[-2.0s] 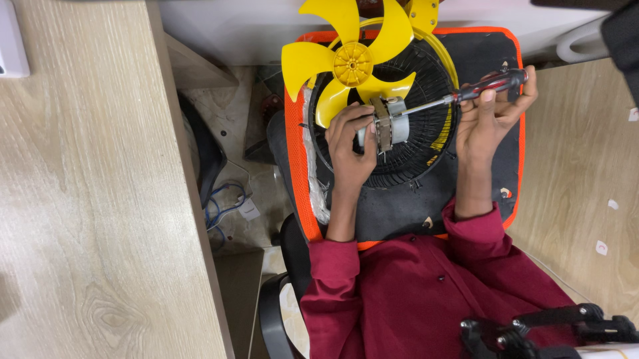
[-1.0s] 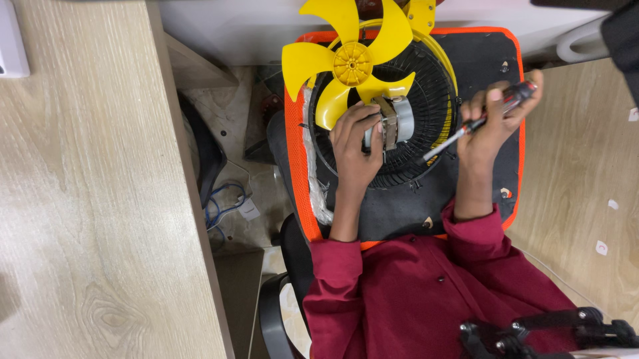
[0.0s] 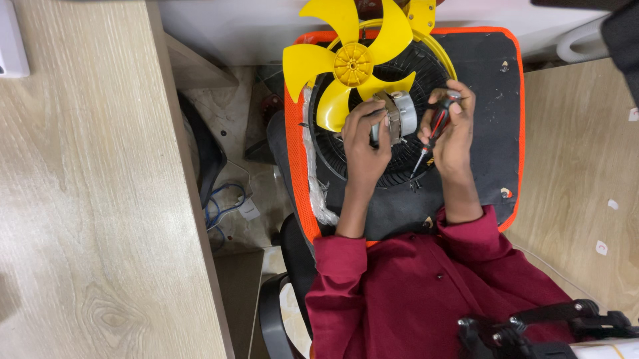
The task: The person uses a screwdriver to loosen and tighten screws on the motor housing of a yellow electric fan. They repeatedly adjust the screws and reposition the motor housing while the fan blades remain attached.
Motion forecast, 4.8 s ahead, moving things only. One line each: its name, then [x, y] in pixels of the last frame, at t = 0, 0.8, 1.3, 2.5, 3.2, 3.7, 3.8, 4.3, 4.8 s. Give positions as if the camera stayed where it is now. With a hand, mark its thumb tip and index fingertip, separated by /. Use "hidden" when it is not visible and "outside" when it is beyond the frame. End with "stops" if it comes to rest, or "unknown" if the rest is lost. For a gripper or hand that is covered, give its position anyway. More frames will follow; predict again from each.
red and black screwdriver: [435, 130] [440, 118] [467, 94] stops
right hand: [454, 103]/[451, 84] [443, 113]/[464, 76] [502, 87]/[525, 74] [499, 91]/[534, 72] [495, 89]/[534, 70] [496, 87]/[529, 71] stops

